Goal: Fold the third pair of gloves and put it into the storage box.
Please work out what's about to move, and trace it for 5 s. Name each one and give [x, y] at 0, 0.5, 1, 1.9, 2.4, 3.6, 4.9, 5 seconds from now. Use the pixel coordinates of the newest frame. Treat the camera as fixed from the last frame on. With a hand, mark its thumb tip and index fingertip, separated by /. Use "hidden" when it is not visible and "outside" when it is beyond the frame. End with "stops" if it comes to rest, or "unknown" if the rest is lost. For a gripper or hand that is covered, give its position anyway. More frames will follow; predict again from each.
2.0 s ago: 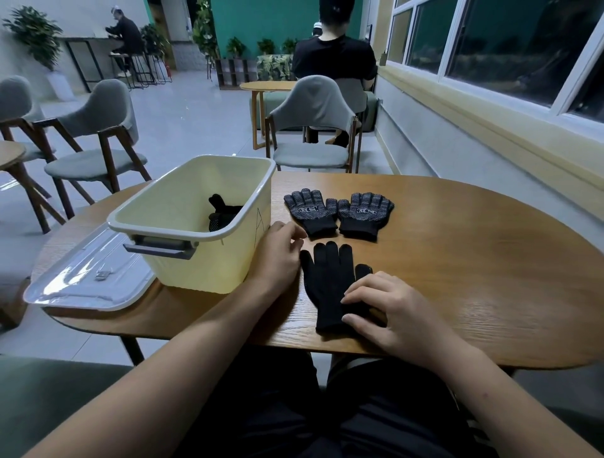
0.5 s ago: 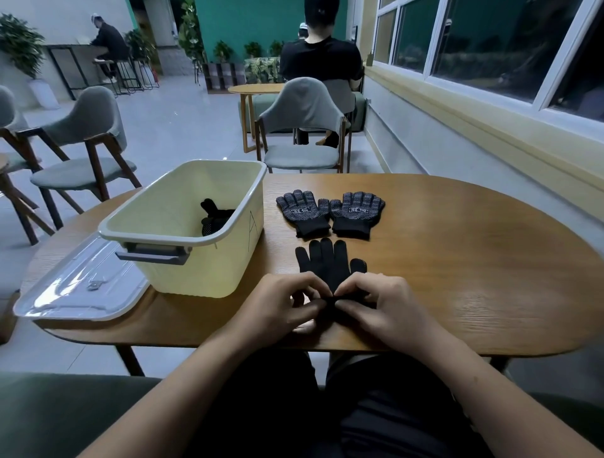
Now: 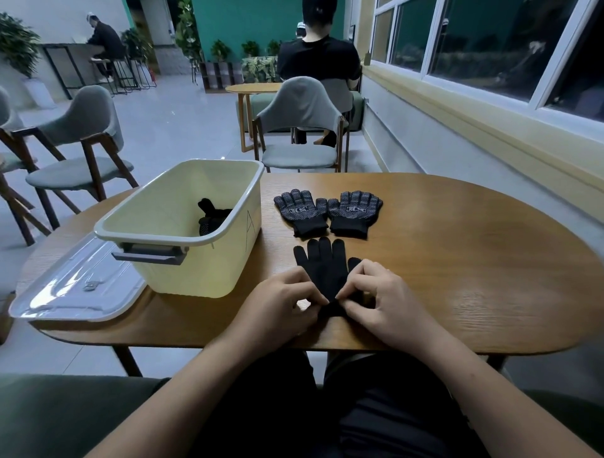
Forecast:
left hand: [318, 309]/[326, 305] [322, 309]/[325, 304] [317, 296]/[321, 293] [323, 306]/[324, 298] [320, 300]/[321, 286] [323, 302]/[322, 289] [323, 302]/[325, 280] [321, 301]/[324, 281]
right hand: [344, 304]/[343, 304] [351, 297]/[338, 300] [340, 300]/[336, 292] [344, 291]/[337, 293] [338, 297]/[330, 294] [341, 293]/[333, 290] [341, 292]/[331, 282] [341, 290]/[331, 282]

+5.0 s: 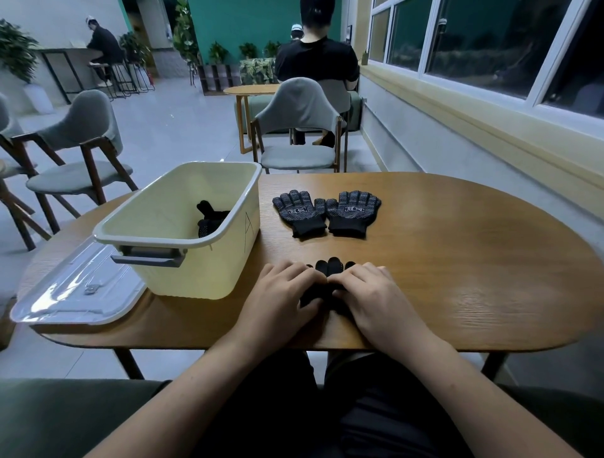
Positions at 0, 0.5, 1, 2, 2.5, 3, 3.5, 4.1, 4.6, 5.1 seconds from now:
pair of black knit gloves: [327, 284] [323, 289] [323, 290] [326, 289] [327, 288] [331, 284] [312, 209] [212, 187] [212, 201] [218, 238]
left hand: [320, 301]/[323, 282] [321, 303]/[324, 280] [320, 305]/[323, 280] [322, 297]/[322, 282] [324, 298]/[323, 280] [324, 292]/[326, 268] [303, 217]/[310, 197] [202, 195]/[210, 185] [205, 214]/[210, 205] [213, 241]/[218, 236]
right hand: [340, 290]/[330, 282] [335, 293]/[332, 282] [337, 295]/[333, 281] [335, 297]/[334, 279] [335, 292]/[334, 276] [351, 298]/[343, 269] [328, 222]/[321, 195] [225, 188]/[221, 180] [220, 199]/[221, 193] [214, 196]/[205, 195]

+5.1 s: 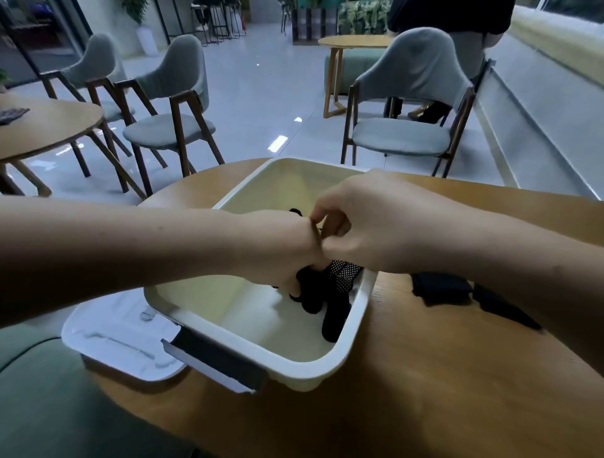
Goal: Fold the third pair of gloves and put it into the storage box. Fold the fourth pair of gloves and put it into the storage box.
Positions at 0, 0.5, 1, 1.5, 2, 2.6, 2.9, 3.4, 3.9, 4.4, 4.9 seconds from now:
pair of black knit gloves: [311, 281] [323, 273] [308, 265] stops
black glove with grip dots: [440, 286] [440, 286] [440, 286] [440, 286] [440, 286] [443, 258] [440, 259] [451, 282] [451, 321] [468, 381] [484, 405]
left hand: [304, 290]/[308, 272] [310, 278]/[316, 251] [339, 233]/[326, 212] [494, 278]/[463, 255] [510, 318]/[520, 299] [444, 298]/[454, 279] [434, 297]/[446, 278] [433, 285]/[439, 278] [441, 357]/[452, 351] [468, 408]/[467, 395] [489, 449]/[479, 393]
right hand: [324, 236]/[307, 226] [340, 204]/[323, 203] [414, 189]/[403, 185] [483, 290]/[473, 287] [534, 328]/[523, 303] [502, 336]/[485, 309] [499, 341]/[468, 308] [478, 341]/[459, 306] [480, 344]/[462, 319] [487, 343]/[459, 299] [503, 329]/[473, 289]

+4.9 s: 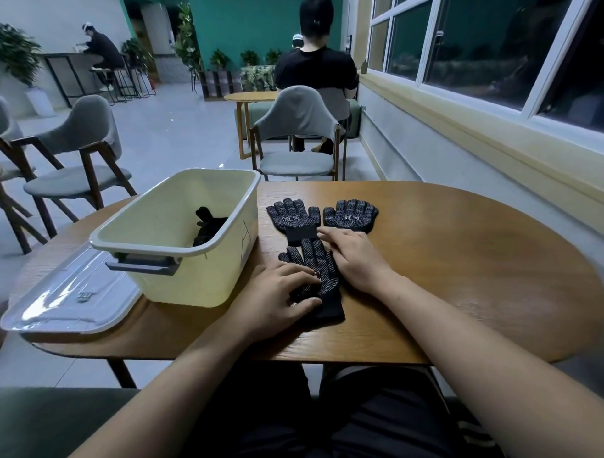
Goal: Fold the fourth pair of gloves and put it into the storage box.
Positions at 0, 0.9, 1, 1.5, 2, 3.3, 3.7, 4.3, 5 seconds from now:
black glove with grip dots: [319, 281] [340, 296] stops
black glove with grip dots: [350, 218] [350, 218] [350, 218] [348, 219] [346, 220] [316, 219] [323, 201] [337, 236] [339, 289]
left hand: [320, 299]/[320, 279] [337, 307]/[344, 281] [335, 302]/[338, 283] [335, 256]/[334, 250] [343, 254]/[337, 243] [317, 194]/[319, 188] [323, 181]/[327, 177] [335, 270]/[334, 263] [355, 336]/[352, 331]
right hand: [334, 247]/[319, 232] [346, 233]/[350, 233] [346, 233]/[350, 234] [349, 237]/[352, 237] [348, 233]/[350, 235] [335, 185]/[317, 193] [348, 176]/[298, 215] [360, 182]/[309, 213] [351, 215]/[309, 245]

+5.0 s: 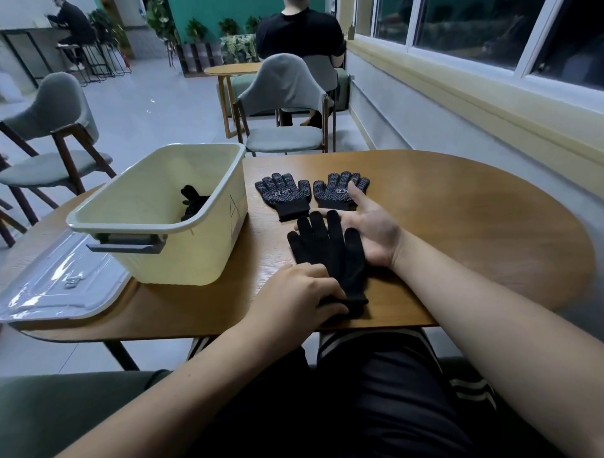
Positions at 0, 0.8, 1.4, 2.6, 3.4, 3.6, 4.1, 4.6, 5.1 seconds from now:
black glove with grip dots: [357, 304] [357, 304] [357, 304] hidden hidden hidden hidden [318, 276] [320, 274]
black glove with grip dots: [330, 260] [329, 258] [329, 262] [324, 267] [330, 265] [325, 260] [326, 264] [317, 268] [318, 266]
left hand: [349, 305]/[345, 301] [338, 303]/[336, 299] [333, 294]/[337, 280] [333, 297]/[333, 283] [332, 295]/[333, 282] [331, 295]/[332, 282] [327, 312]/[330, 286] [317, 303]/[319, 292] [314, 295]/[316, 290]
right hand: [341, 184]/[299, 219] [349, 175]/[311, 206] [334, 213]/[330, 203] [319, 261]/[306, 244] [343, 238]/[334, 225] [345, 280]/[335, 267] [336, 332]/[332, 290] [331, 298]/[331, 292] [335, 290]/[332, 289]

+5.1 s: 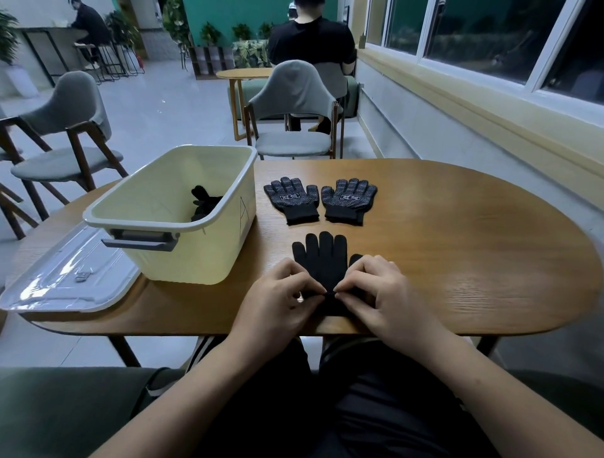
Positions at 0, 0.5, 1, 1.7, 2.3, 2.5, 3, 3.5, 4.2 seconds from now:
black glove with grip dots: [327, 279] [326, 276] [326, 275] [327, 274] [323, 269] [323, 268] [323, 270] [318, 265] [317, 270]
black glove with grip dots: [326, 271] [325, 269] [325, 268] [326, 268] [322, 264] [322, 262] [322, 264] [317, 259] [317, 264]
left hand: [320, 300]/[323, 295] [321, 304]/[326, 297] [322, 300]/[321, 294] [318, 286]/[318, 284] [321, 294]/[324, 285] [318, 289]/[320, 280] [313, 278]/[312, 277] [307, 284]/[312, 276] [307, 281]/[307, 268]
right hand: [341, 295]/[339, 294] [348, 297]/[338, 299] [340, 298]/[334, 293] [344, 284]/[342, 283] [336, 296]/[338, 289] [335, 290]/[334, 284] [333, 277]/[335, 278] [335, 268]/[326, 272] [324, 277]/[323, 270]

